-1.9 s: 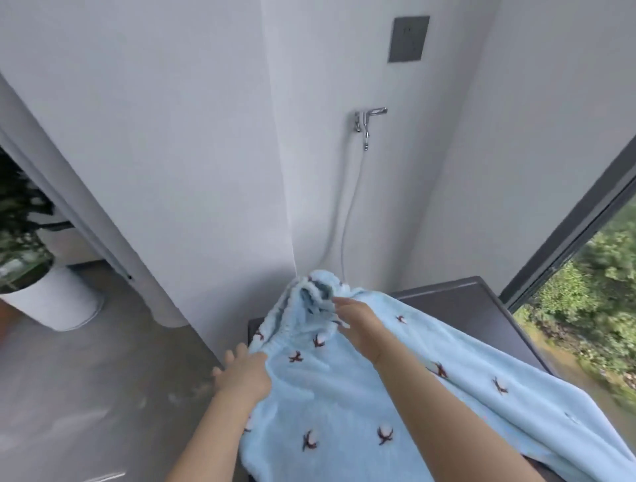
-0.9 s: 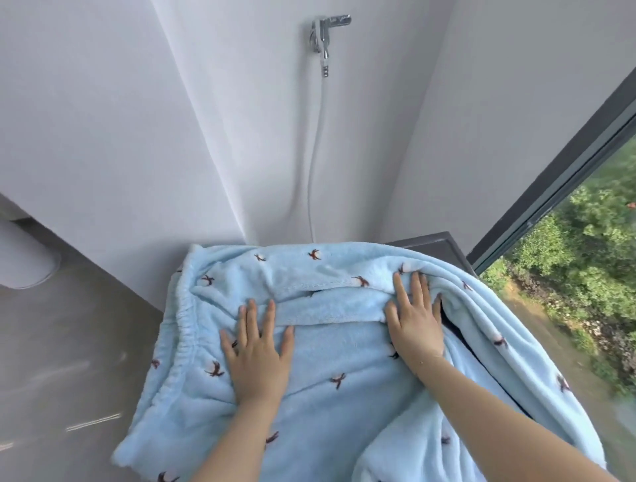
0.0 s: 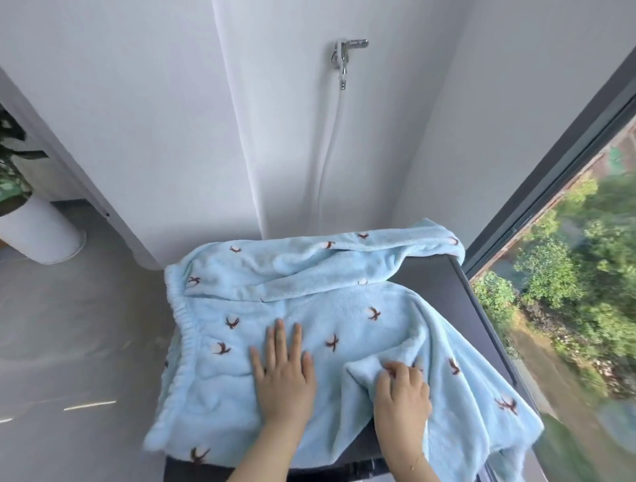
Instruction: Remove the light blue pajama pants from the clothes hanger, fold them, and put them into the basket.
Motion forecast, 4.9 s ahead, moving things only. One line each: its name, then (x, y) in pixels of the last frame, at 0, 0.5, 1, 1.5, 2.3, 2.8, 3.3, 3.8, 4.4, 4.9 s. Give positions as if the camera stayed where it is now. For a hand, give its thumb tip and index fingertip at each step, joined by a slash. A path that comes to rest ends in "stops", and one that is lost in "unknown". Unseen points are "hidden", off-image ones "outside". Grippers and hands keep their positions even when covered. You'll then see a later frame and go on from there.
light blue pajama pants: (333, 323) (332, 332) (328, 349) (323, 348) (329, 337) (346, 328) (352, 322) (350, 328) (335, 329) (319, 315)
left hand: (305, 348)/(295, 335) (296, 366)/(282, 345) (312, 397)/(306, 369) (403, 390)/(387, 343) (417, 403)/(381, 340) (465, 384)/(446, 330) (417, 322)/(399, 290) (331, 345)/(321, 320) (210, 380)/(210, 363) (214, 252)/(222, 244)
right hand: (389, 371)/(382, 364) (439, 380)/(424, 384) (415, 419)/(401, 399) (490, 409)/(522, 408) (486, 341)/(491, 311) (525, 358)/(519, 363) (514, 320)/(520, 316) (449, 343)/(452, 315) (297, 374)/(299, 347) (336, 256)/(324, 253)

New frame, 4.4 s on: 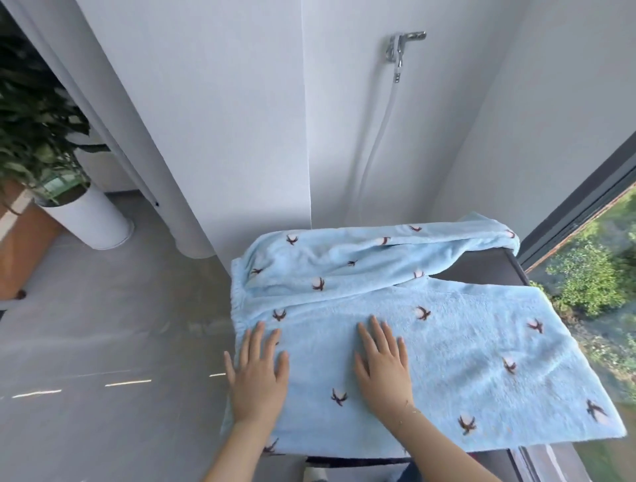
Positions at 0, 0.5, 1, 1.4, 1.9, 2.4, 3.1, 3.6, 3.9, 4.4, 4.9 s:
light blue pajama pants: (397, 313) (381, 299) (370, 294) (364, 274) (367, 279) (377, 297) (374, 281) (386, 325) (378, 336) (382, 338) (393, 346)
left hand: (283, 353)/(277, 339) (280, 236)/(286, 230) (292, 224)/(289, 235) (292, 190)/(295, 206) (298, 221)/(294, 219) (294, 301)/(297, 292) (292, 246)/(305, 272) (293, 266)/(302, 273) (267, 302)/(279, 297) (251, 293)/(274, 282) (286, 370)/(281, 348)
right hand: (361, 353)/(360, 329) (397, 243)/(383, 241) (386, 225)/(389, 231) (394, 167)/(393, 175) (405, 193)/(402, 202) (408, 256)/(414, 267) (411, 192)/(406, 213) (443, 305)/(431, 315) (444, 297)/(435, 308) (478, 253)/(456, 268) (454, 308)/(448, 314)

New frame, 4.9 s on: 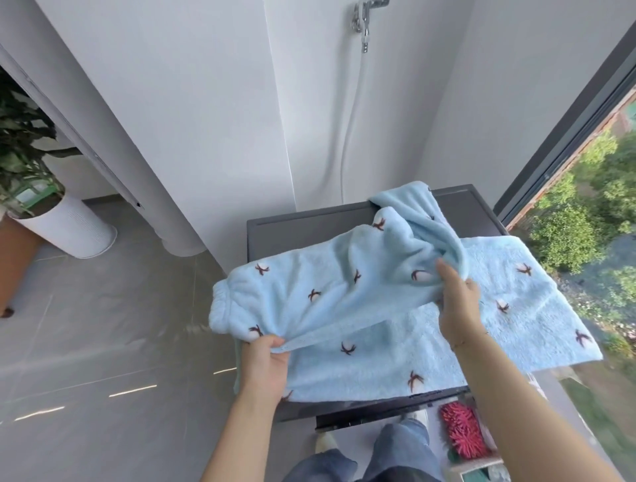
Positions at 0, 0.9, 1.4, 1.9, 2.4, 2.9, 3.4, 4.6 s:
light blue pajama pants: (383, 303) (383, 321) (385, 316) (373, 305) (377, 307) (391, 289) (401, 257) (390, 294)
left hand: (283, 338)/(276, 318) (242, 348)/(231, 337) (343, 334)/(343, 312) (320, 319)/(319, 295) (307, 276)/(313, 268) (386, 252)/(371, 238) (413, 222)/(411, 217) (383, 223)/(375, 238)
right hand: (436, 260)/(432, 268) (466, 357)/(471, 355) (455, 294)/(465, 313) (433, 288)/(446, 296) (481, 295)/(477, 301) (441, 197)/(444, 193) (482, 171)/(474, 177) (490, 297)/(483, 310)

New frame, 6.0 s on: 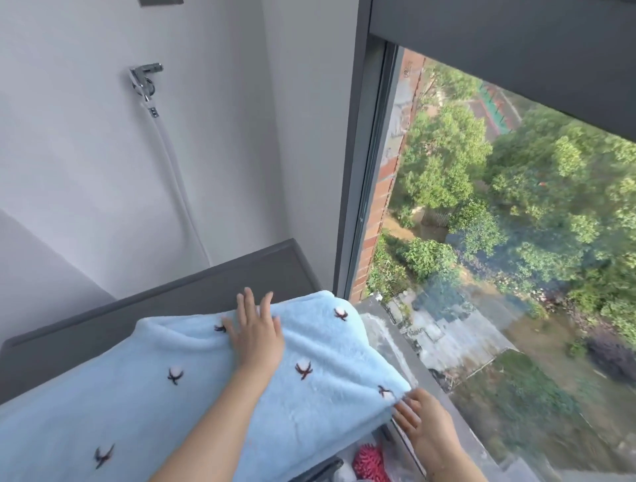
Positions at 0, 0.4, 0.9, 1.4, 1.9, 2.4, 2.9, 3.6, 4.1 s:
light blue pajama pants: (199, 398) (201, 402) (225, 394) (252, 384) (188, 422) (167, 434) (148, 441) (172, 425) (158, 432)
left hand: (271, 314)/(267, 290) (345, 344)/(333, 325) (345, 349)/(339, 318) (351, 292)/(362, 285) (116, 387)/(171, 378) (160, 398)/(148, 389) (158, 386)/(151, 410) (143, 376)/(139, 348) (107, 338)/(124, 338)
right hand: (401, 395)/(397, 394) (400, 368)/(389, 382) (447, 313)/(424, 300) (406, 263)/(403, 265) (252, 465)/(219, 454) (237, 373)/(236, 393) (265, 327)/(259, 307) (362, 311)/(327, 286) (338, 275)/(302, 256)

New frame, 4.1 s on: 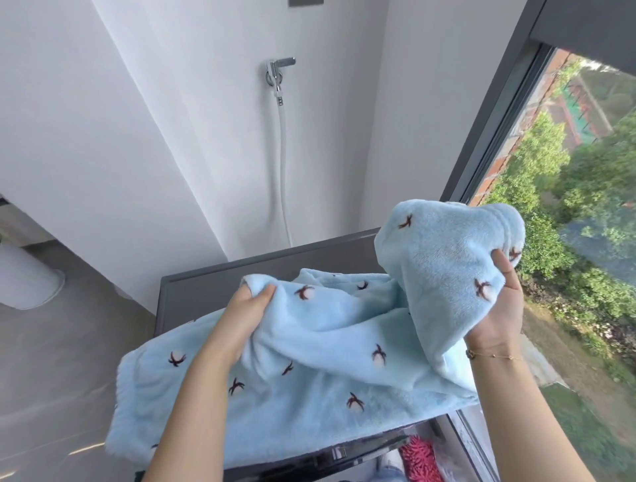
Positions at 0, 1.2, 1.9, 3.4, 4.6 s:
light blue pajama pants: (318, 358) (301, 371) (304, 369) (277, 380) (301, 358)
left hand: (274, 280)/(282, 284) (257, 332)/(260, 316) (272, 354)/(257, 370) (149, 386)/(141, 396) (299, 281)/(302, 272)
right hand: (478, 256)/(449, 235) (379, 280)/(357, 275) (401, 325)/(389, 311) (309, 352)/(319, 317) (379, 295)/(369, 277)

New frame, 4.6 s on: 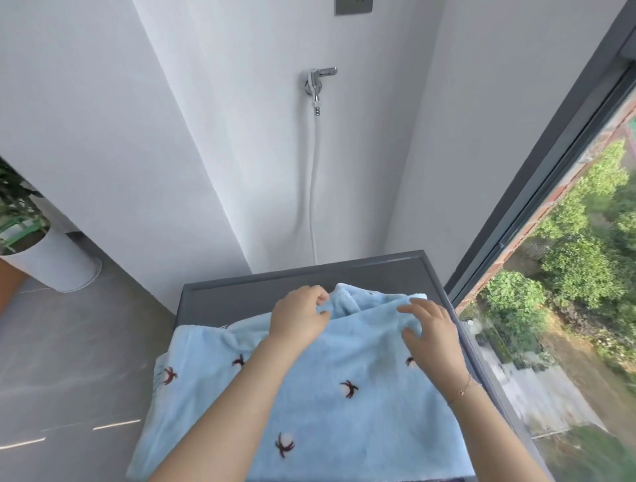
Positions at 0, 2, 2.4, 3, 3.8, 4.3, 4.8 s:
light blue pajama pants: (318, 393) (352, 380) (377, 376) (298, 370) (302, 364) (287, 395) outside
left hand: (323, 307)/(327, 296) (404, 340)/(377, 309) (388, 294)/(404, 305) (254, 332)/(256, 325) (251, 339)/(238, 339) (258, 388)/(264, 393) outside

